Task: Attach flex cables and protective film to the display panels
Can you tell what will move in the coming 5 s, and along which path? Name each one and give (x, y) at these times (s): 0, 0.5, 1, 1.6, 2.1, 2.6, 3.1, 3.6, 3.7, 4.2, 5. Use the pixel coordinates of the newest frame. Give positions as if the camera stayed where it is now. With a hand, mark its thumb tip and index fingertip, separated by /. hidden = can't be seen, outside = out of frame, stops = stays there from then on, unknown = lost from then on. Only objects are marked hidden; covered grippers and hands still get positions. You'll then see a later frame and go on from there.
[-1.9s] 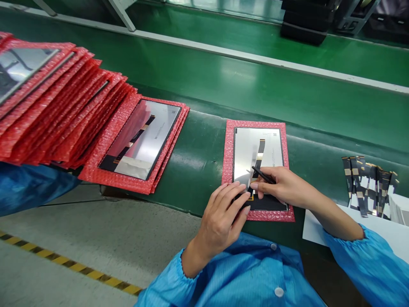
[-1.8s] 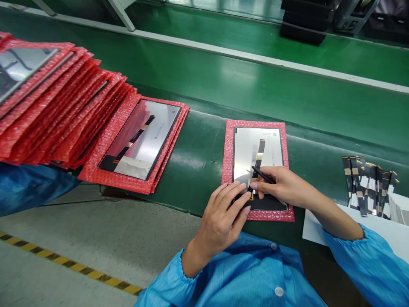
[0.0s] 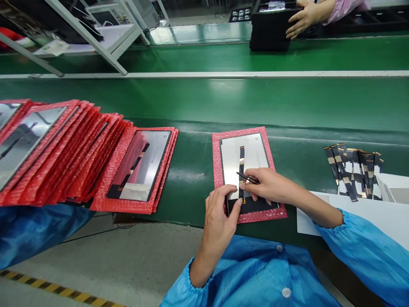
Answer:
black tweezers: (249, 178) (246, 176) (344, 226) (362, 214) (361, 220) (363, 222) (358, 254) outside outside (354, 295) (343, 259)
gray film strip: hidden hidden (316, 206) (316, 206) (316, 206) (329, 210) (321, 213) (307, 244) (303, 253) (272, 236) (268, 226)
left hand: (240, 201)/(238, 190) (239, 203)/(232, 183) (237, 204)/(241, 187) (312, 243)/(333, 236) (312, 245)/(346, 239) (336, 201)/(338, 198) (336, 199)/(326, 191) (347, 196)/(328, 200) (319, 200)/(312, 207) (264, 243)/(258, 242) (253, 226)/(249, 237)
right hand: (241, 186)/(250, 190) (244, 185)/(250, 188) (340, 222)/(326, 231) (350, 208)/(339, 204) (348, 213)/(343, 217) (349, 216)/(342, 209) (342, 240)/(340, 233) unknown

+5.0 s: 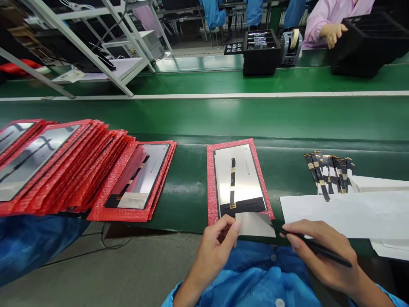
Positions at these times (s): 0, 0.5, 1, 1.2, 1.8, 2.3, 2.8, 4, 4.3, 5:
black tweezers: (313, 246) (292, 207) (288, 205) stops
gray film strip: (254, 224) (253, 206) stops
left hand: (241, 226)/(238, 238) (243, 215)/(242, 219) (241, 213)/(239, 219) (240, 213)/(238, 219) (241, 212)/(239, 219) (241, 212)/(240, 219) (241, 213)/(239, 220) (241, 212)/(237, 219) (241, 212)/(239, 218) (240, 217)/(243, 219)
right hand: (290, 239)/(285, 228) (279, 206)/(277, 205) (275, 206)/(272, 204) (274, 206)/(271, 205) (276, 205)/(271, 195) (275, 204)/(271, 196) stops

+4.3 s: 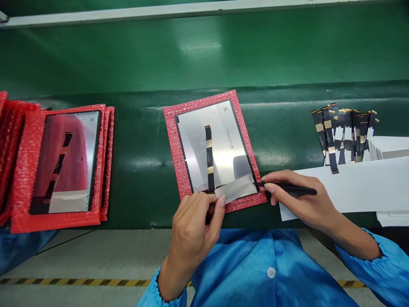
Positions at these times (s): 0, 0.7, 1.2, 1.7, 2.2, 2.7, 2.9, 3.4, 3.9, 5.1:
black tweezers: (286, 188) (287, 189) (286, 189) (286, 189) (287, 189) (288, 192) (288, 192) (288, 197) (290, 202) (290, 208)
gray film strip: (236, 189) (237, 191) (236, 189) (237, 190) (241, 192) (244, 191) (244, 192) (244, 192) (243, 194) (241, 194)
left hand: (224, 201)/(221, 209) (223, 207)/(226, 211) (223, 201)/(221, 208) (222, 203)/(223, 207) (227, 213)/(239, 212) (233, 219)/(234, 217) (237, 223)/(238, 219) (237, 223)/(239, 216) (236, 221)/(242, 211) (234, 217)/(240, 211)
right hand: (269, 188)/(262, 181) (270, 188)/(262, 182) (269, 189)/(261, 182) (270, 189)/(261, 182) (269, 190)/(262, 183) (271, 192)/(263, 185) (271, 192)/(264, 186) (271, 195)/(263, 189) (272, 200)/(261, 193) (272, 207)/(262, 199)

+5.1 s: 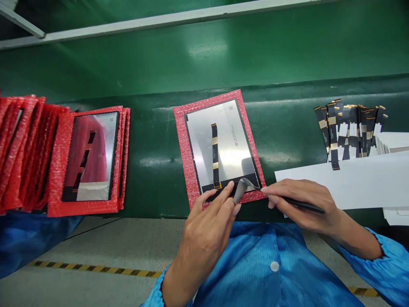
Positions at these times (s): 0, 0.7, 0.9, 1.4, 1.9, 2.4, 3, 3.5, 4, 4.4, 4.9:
black tweezers: (289, 200) (289, 201) (288, 201) (288, 202) (288, 203) (288, 203) (291, 205) (291, 204) (296, 202) (298, 195) (295, 190)
left hand: (237, 209)/(242, 204) (235, 208)/(244, 198) (232, 208)/(240, 198) (234, 207)/(243, 191) (234, 208)/(241, 189) (234, 208)/(243, 191) (234, 208)/(244, 192) (233, 208)/(244, 190) (231, 207)/(241, 199) (227, 207)/(232, 205) (230, 201)/(225, 207)
right hand: (273, 200)/(262, 191) (272, 202)/(260, 193) (272, 202)/(260, 193) (271, 202)/(259, 194) (272, 201)/(258, 193) (271, 204)/(259, 196) (272, 205)/(260, 197) (273, 204)/(261, 197) (277, 199)/(267, 193) (279, 194)/(269, 187) (277, 190)/(267, 183)

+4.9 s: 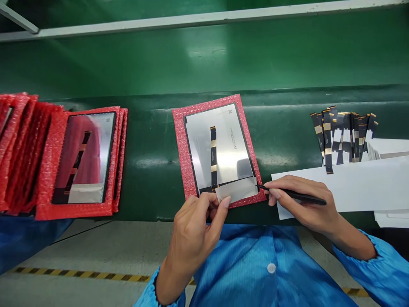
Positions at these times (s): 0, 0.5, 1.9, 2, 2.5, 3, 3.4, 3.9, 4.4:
black tweezers: (291, 194) (286, 190) stops
right hand: (274, 193)/(265, 187) (270, 190)/(261, 183) stops

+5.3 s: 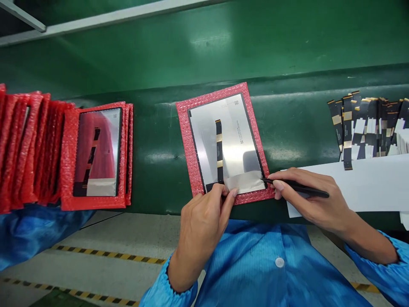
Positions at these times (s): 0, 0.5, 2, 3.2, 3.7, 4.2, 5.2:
black tweezers: (295, 187) (261, 203) (271, 195) (271, 195) (274, 184) (270, 187) (267, 184)
gray film strip: (245, 182) (246, 185) (241, 187) (237, 189) stops
left hand: (235, 193)/(227, 198) (236, 193)/(231, 195) (235, 193)/(228, 192) (228, 218)/(228, 197) (247, 211)/(249, 191) (250, 203)/(253, 185) (234, 196)/(234, 176)
right hand: (279, 184)/(267, 177) (269, 220)/(243, 215) (275, 207)/(251, 204) (278, 206)/(252, 203) (274, 196)/(250, 185) (269, 198)/(247, 188) (270, 196)/(247, 186)

